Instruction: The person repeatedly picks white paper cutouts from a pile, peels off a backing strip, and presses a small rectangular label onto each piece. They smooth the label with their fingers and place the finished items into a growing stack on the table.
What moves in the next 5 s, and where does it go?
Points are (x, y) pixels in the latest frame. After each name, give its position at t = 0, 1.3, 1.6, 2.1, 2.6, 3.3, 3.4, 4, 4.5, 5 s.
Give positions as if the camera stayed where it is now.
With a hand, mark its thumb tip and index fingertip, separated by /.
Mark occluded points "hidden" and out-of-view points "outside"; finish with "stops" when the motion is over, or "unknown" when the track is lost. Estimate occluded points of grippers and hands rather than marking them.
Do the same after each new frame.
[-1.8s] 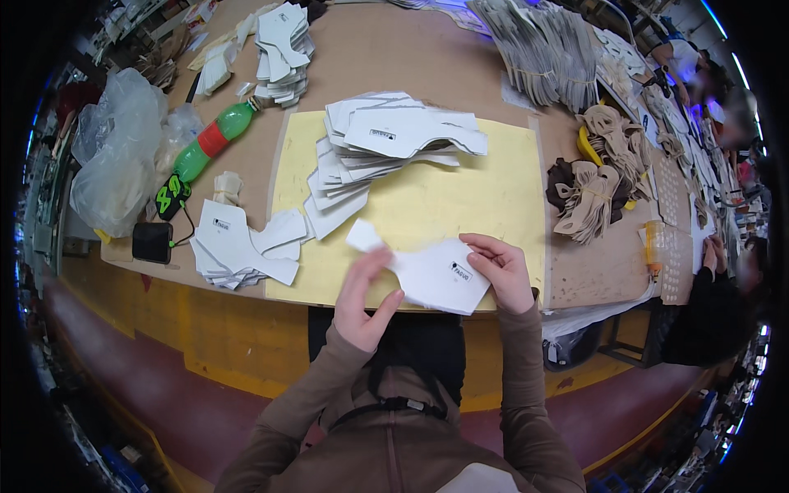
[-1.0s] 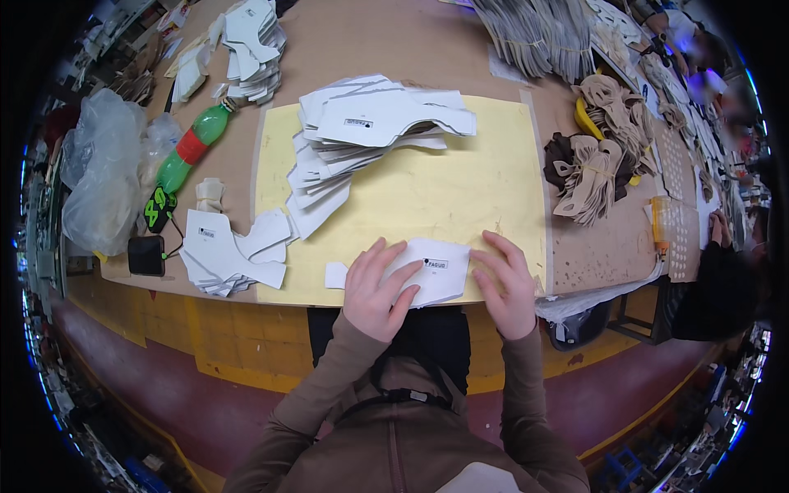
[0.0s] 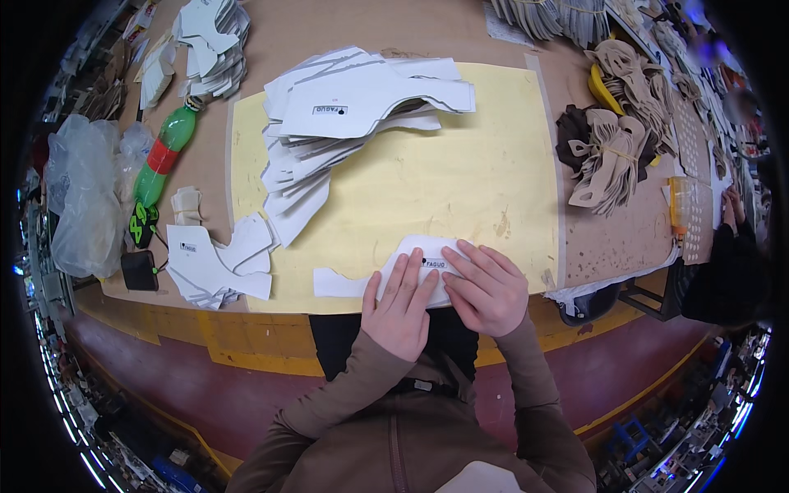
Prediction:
white shoe-shaped cutout with backing: (419, 261) (411, 271) (388, 267) (393, 271) (414, 267) (421, 275) (420, 279) (412, 289) (427, 310) (431, 317)
small rectangular FAGUO label: (434, 264) (427, 276) (430, 277) (436, 278) (441, 280) hidden hidden hidden hidden (423, 331)
left hand: (419, 311)/(431, 272) (427, 314)/(422, 291) (418, 318)/(416, 304) (420, 321)/(424, 316) (459, 314)/(461, 308) (429, 335)/(431, 329) (413, 335)/(414, 331) (414, 331)/(415, 315) (424, 339)/(423, 325) (420, 357)/(424, 340)
right hand: (453, 284)/(450, 276) (469, 289)/(460, 277) (434, 311)/(426, 297) (445, 317)/(444, 311) (480, 312)/(485, 310) (466, 294)/(458, 289) (456, 285)/(449, 282) (447, 290)/(439, 291) (456, 247)/(455, 242) (473, 216)/(473, 208)

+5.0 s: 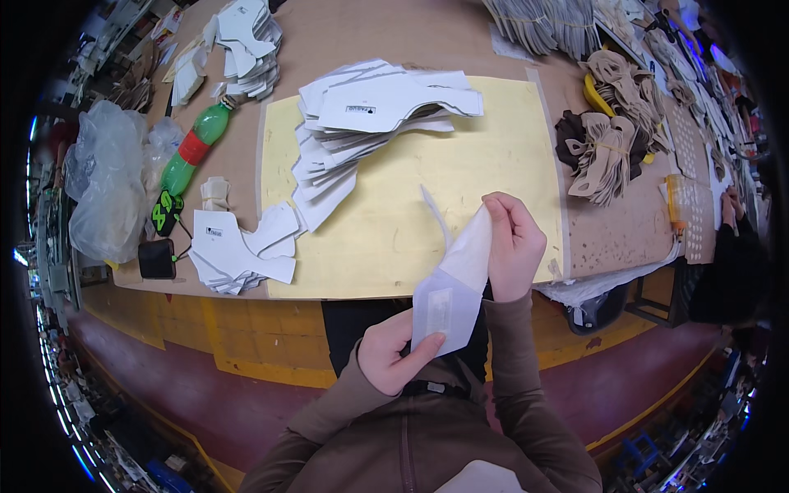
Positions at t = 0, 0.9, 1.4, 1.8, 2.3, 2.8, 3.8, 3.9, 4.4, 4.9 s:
white shoe-shaped cutout with backing: (446, 299) (408, 265) (419, 258) (419, 260) (444, 274) (442, 349) (433, 343) (434, 346) (440, 275) (439, 268)
small rectangular FAGUO label: (439, 312) hidden hidden hidden (460, 280) (455, 315) (442, 245) stops
left hand: (436, 338)/(440, 323) (422, 316)/(420, 303) (427, 305)/(430, 295) (434, 311)/(437, 299) (437, 321)/(435, 314) (422, 398)/(408, 393) (438, 329)/(435, 317) (438, 333)/(434, 323) (422, 279)/(408, 281) (425, 265)/(403, 282)
right hand: (483, 207)/(483, 201) (435, 305)/(431, 291) (444, 297)/(447, 284) (453, 293)/(453, 281) (471, 272)/(463, 270) (467, 279)/(455, 284) (476, 317)/(468, 307) (474, 319)/(468, 307) (475, 252)/(474, 236) (472, 252)/(470, 237)

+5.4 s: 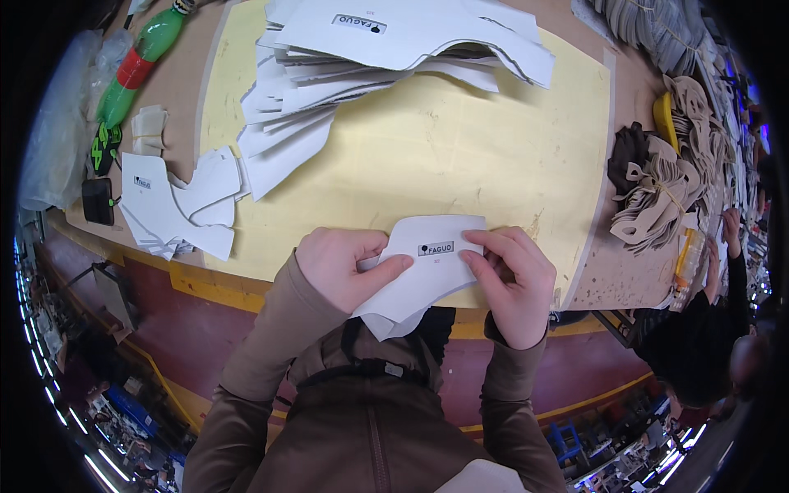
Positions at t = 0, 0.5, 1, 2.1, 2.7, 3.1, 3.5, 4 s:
left hand: (406, 259)/(374, 273) (399, 266)/(380, 262) (398, 265)/(382, 258) (406, 258)/(374, 269) (409, 257)/(382, 262) stops
right hand: (468, 255)/(471, 236) (467, 254)/(469, 235) (465, 253)/(465, 235) (461, 257)/(438, 253) (465, 251)/(469, 223) stops

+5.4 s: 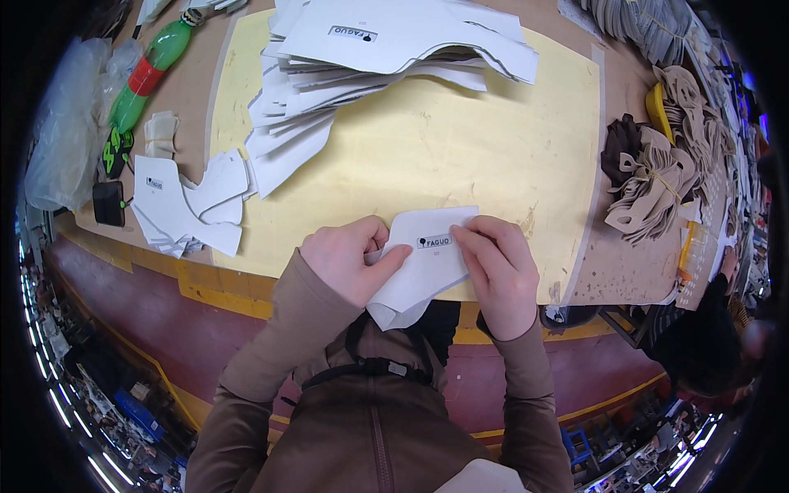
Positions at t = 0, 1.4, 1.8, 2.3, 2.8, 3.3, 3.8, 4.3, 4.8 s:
white shoe-shaped cutout with backing: (425, 260) (418, 259) (425, 259) (427, 254) (433, 248) (425, 248) (410, 254) stops
left hand: (403, 251)/(377, 250) (408, 246)/(379, 254) (409, 247)/(379, 254) (406, 259)/(390, 239) (411, 296)/(427, 253) (414, 303)/(431, 260) (394, 316)/(417, 278) (387, 304)/(418, 268) (384, 299)/(417, 262)
right hand: (465, 245)/(461, 230) (434, 281)/(428, 253) (466, 265)/(468, 240) (464, 253)/(461, 224) (463, 277)/(449, 252) (467, 260)/(463, 235) (448, 293)/(442, 270) (442, 299)/(433, 267) (443, 304)/(432, 267)

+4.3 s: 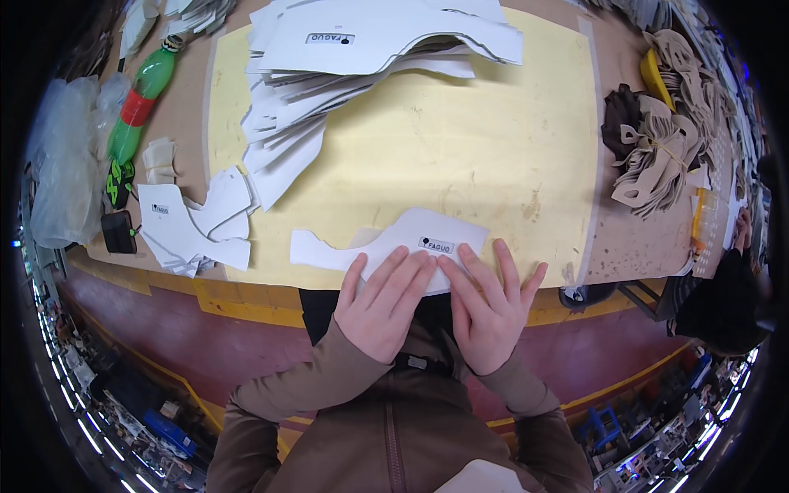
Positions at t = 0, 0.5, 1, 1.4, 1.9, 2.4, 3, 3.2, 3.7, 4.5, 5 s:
white shoe-shaped cutout with backing: (422, 248) (423, 249) (422, 246) (423, 246) (422, 244) (415, 250) (375, 272) (338, 242) (406, 241) (406, 256) (399, 240)
small rectangular FAGUO label: (436, 245) (437, 246) (437, 244) (437, 243) (437, 243) (434, 240) (394, 262) (312, 252) (377, 238) hidden hidden
left hand: (401, 300)/(428, 262) (397, 296)/(426, 256) (394, 293)/(426, 254) (395, 292)/(429, 253) (401, 292)/(435, 255) (351, 278)/(334, 236) (290, 291)/(310, 258) (420, 314)/(462, 279) (454, 318)/(459, 297) (376, 271)/(365, 231) (358, 248)/(366, 231)
right hand: (456, 290)/(443, 260) (457, 295)/(443, 260) (459, 291)/(451, 260) (460, 287)/(454, 257) (468, 281)/(456, 253) (517, 287)/(513, 274) (436, 322)/(438, 292) (416, 286)/(417, 237) (505, 266)/(472, 234) (478, 297)/(481, 276) (397, 286)/(398, 236)

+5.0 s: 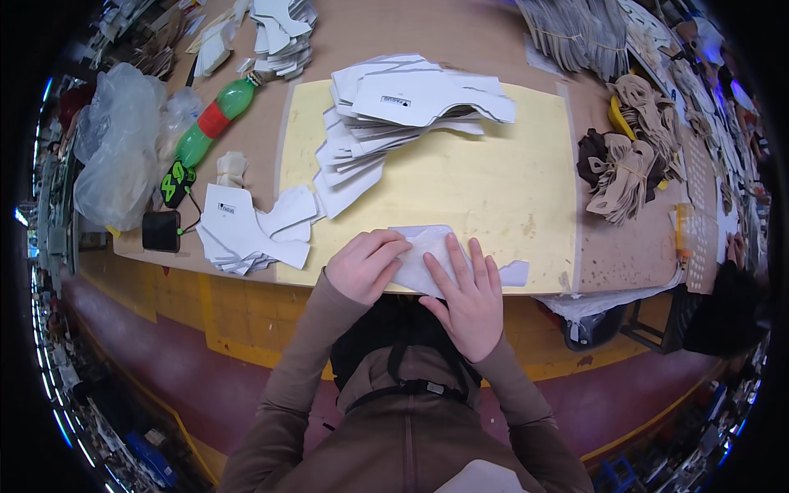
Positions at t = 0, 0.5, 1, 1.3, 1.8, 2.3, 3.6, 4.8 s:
white shoe-shaped cutout with backing: (428, 258) (428, 257) (431, 260) (429, 260) (426, 260) (423, 260) (414, 283) (229, 224)
left hand: (395, 263)/(403, 248) (388, 242)/(386, 240) (401, 267)/(395, 235) (398, 263)/(389, 247) (394, 252)/(379, 260) (374, 249)/(364, 256) (408, 308)/(418, 290) (387, 131)/(389, 127)
right hand: (423, 300)/(427, 254) (423, 302)/(437, 257) (446, 291)/(462, 245) (443, 292)/(448, 252) (436, 294)/(440, 255) (436, 295)/(442, 253) (540, 267)/(545, 241) (507, 245)/(514, 220)

